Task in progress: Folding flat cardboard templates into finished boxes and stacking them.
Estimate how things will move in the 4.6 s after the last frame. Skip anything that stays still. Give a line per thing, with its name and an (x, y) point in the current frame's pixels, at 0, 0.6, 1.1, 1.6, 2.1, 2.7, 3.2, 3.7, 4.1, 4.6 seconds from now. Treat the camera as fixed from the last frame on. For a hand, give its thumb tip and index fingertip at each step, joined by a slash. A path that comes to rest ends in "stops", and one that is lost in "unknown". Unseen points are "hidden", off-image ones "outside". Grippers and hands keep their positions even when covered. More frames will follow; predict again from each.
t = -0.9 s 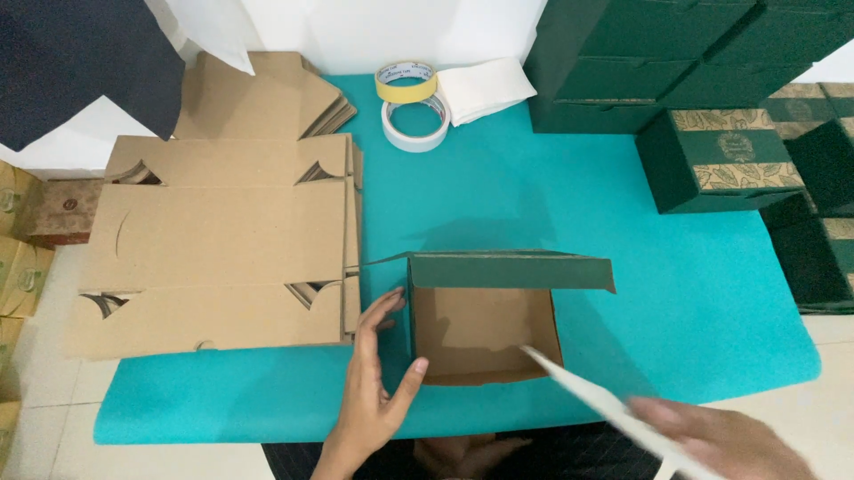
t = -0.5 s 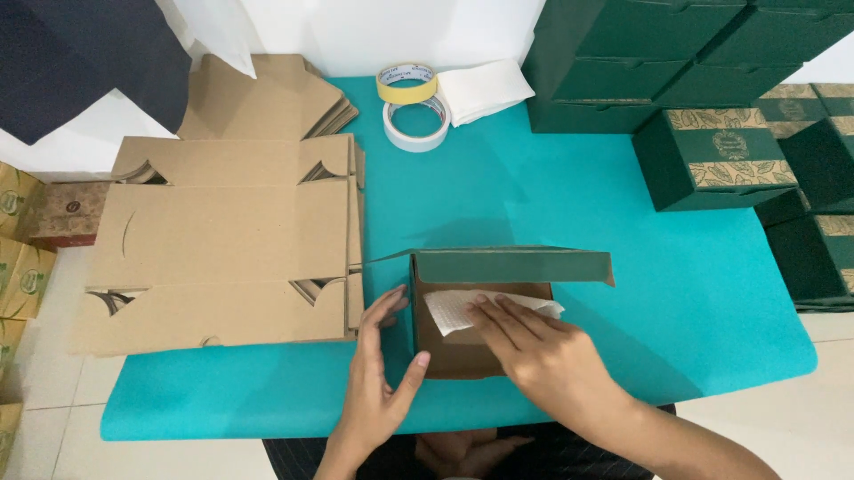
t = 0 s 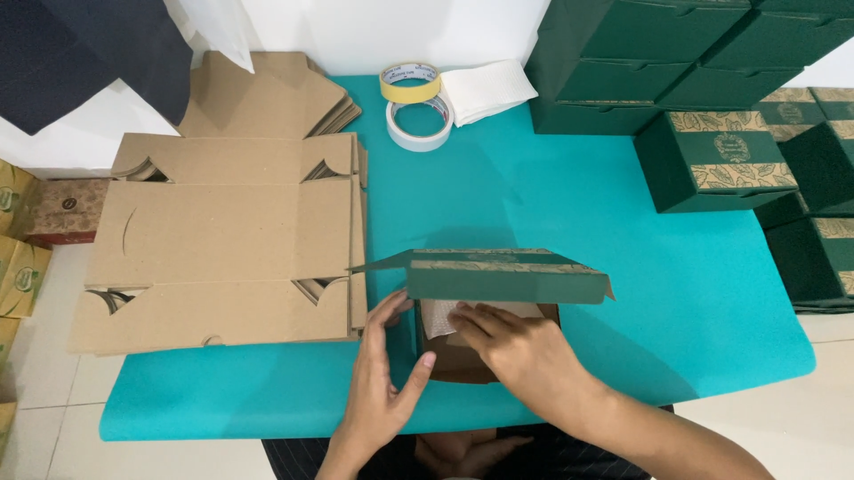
left hand: (429, 350)/(404, 295) (363, 309)/(328, 272) (413, 336)/(414, 305) (412, 342)/(418, 310) (431, 371)/(428, 301) (432, 371)/(443, 322) (429, 361)/(441, 323) (473, 301)/(459, 242) (459, 300)/(433, 242) (437, 368)/(405, 305)
right hand: (483, 342)/(454, 318) (644, 293)/(665, 268) (585, 327)/(580, 301) (591, 350)/(567, 316) (587, 375)/(563, 317) (574, 370)/(554, 330) (578, 351)/(545, 332) (496, 298)/(506, 240) (515, 292)/(533, 237) (576, 369)/(565, 310)

